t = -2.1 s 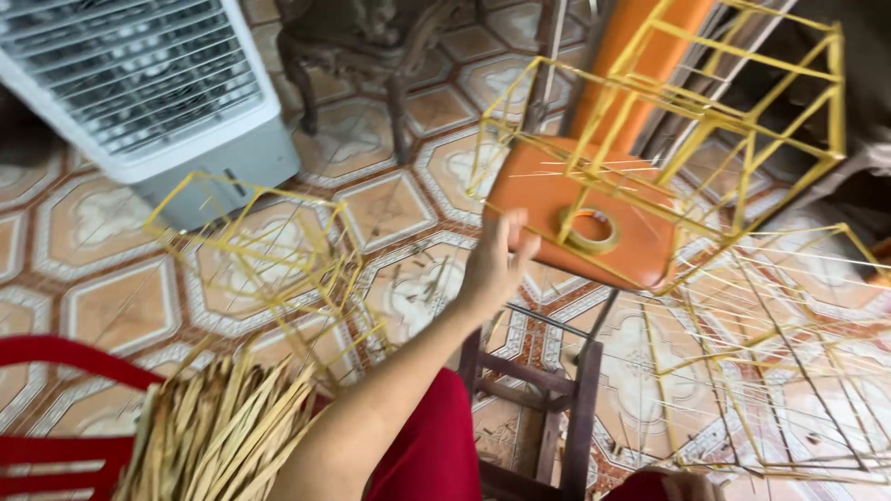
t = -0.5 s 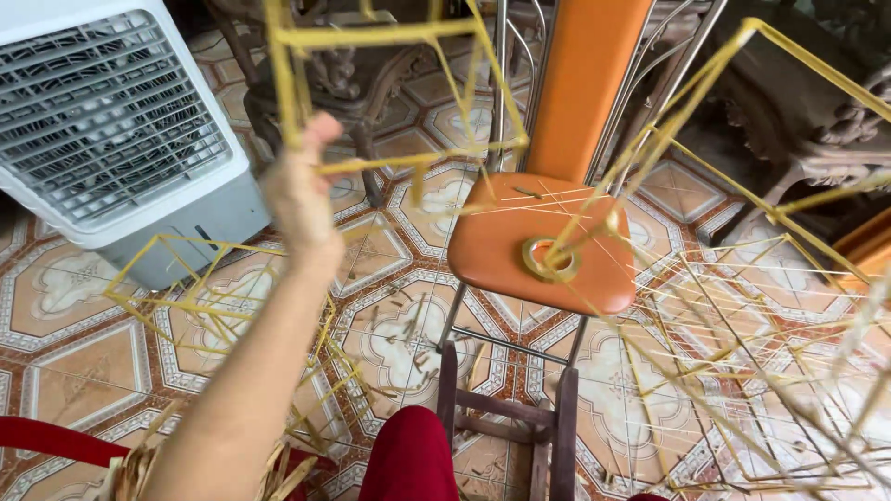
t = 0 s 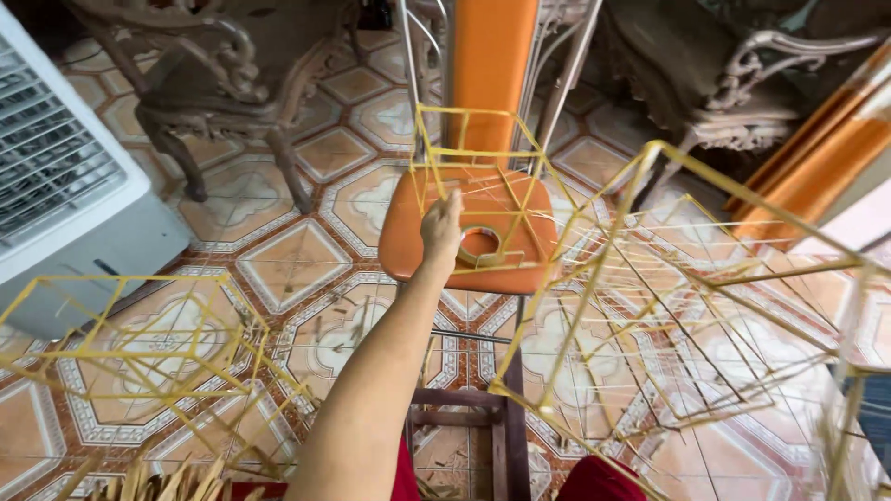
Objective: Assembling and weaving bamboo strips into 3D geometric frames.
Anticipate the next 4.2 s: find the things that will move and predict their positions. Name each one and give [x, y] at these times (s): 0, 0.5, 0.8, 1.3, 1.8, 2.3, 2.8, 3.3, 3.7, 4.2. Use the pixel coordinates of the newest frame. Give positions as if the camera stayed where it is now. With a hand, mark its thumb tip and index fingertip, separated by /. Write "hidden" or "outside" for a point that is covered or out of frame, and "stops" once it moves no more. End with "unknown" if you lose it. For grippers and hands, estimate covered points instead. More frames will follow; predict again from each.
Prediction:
large yellow house-shaped bamboo frame: hidden hidden [548, 360] [513, 382] [508, 378] [505, 372] [530, 406] [519, 386] [510, 372] [518, 387]
left hand: [450, 192]/[454, 193] [369, 285]/[404, 290] [342, 390]/[359, 365] [361, 386]/[372, 366] [377, 408]/[381, 386] [380, 395]/[377, 377] [373, 358]/[385, 341] [380, 367]/[388, 360] [376, 369]/[384, 361] [372, 372]/[378, 362]

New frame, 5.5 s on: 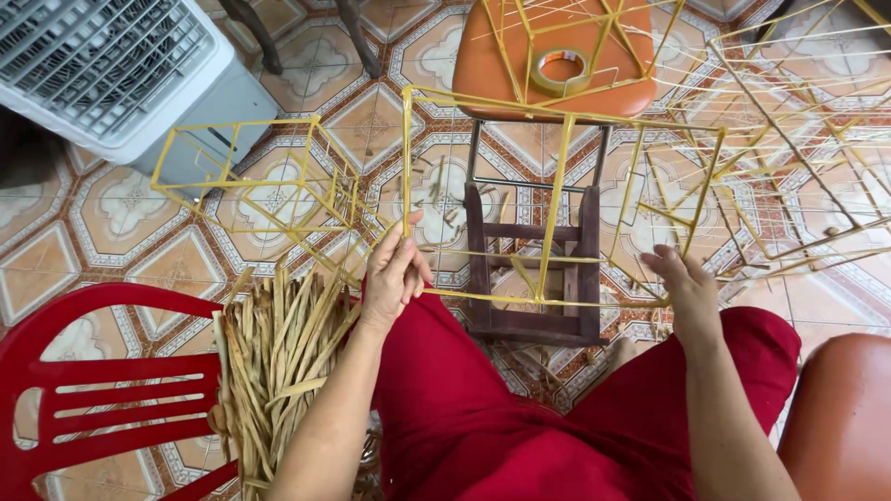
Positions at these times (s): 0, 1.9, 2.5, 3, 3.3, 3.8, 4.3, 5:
large yellow house-shaped bamboo frame: [557, 202] [622, 236] [609, 197] [605, 200] [596, 228] [574, 227] [567, 264] [564, 264]
left hand: [407, 239]/[419, 215] [476, 252]/[477, 260] [478, 258]/[480, 267] [472, 262]/[475, 268] [442, 234]/[447, 243] [422, 124]/[431, 136] [433, 182]/[443, 190] [439, 244]/[436, 222]
right hand: [675, 256]/[667, 249] [749, 255]/[723, 263] [666, 225]/[648, 245] [660, 250]/[643, 261] [717, 242]/[689, 248] [711, 291]/[691, 283] [699, 299]/[691, 288] [698, 306]/[690, 293]

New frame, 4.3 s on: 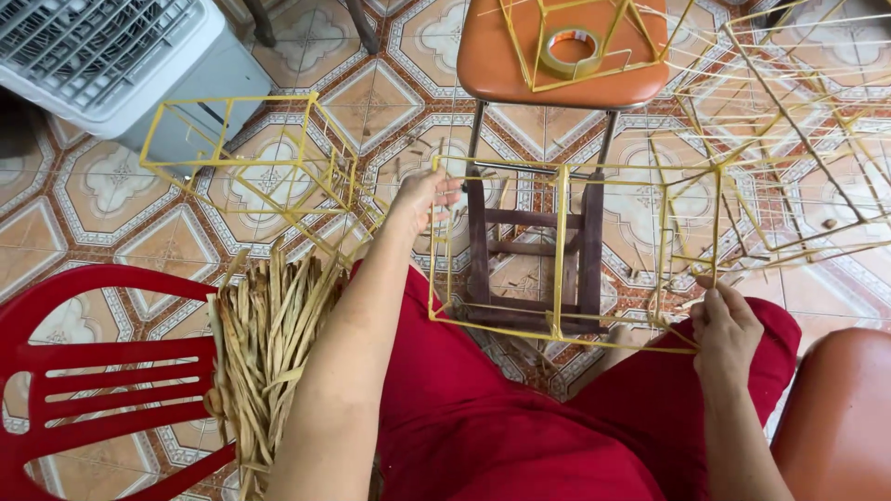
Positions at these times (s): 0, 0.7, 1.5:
large yellow house-shaped bamboo frame: [578, 253] [574, 253] [593, 231]
left hand: [442, 166]/[452, 175] [448, 230]/[444, 208] [293, 237]/[296, 228]
right hand: [710, 290]/[702, 279] [708, 297]/[700, 283] [693, 294]/[715, 261]

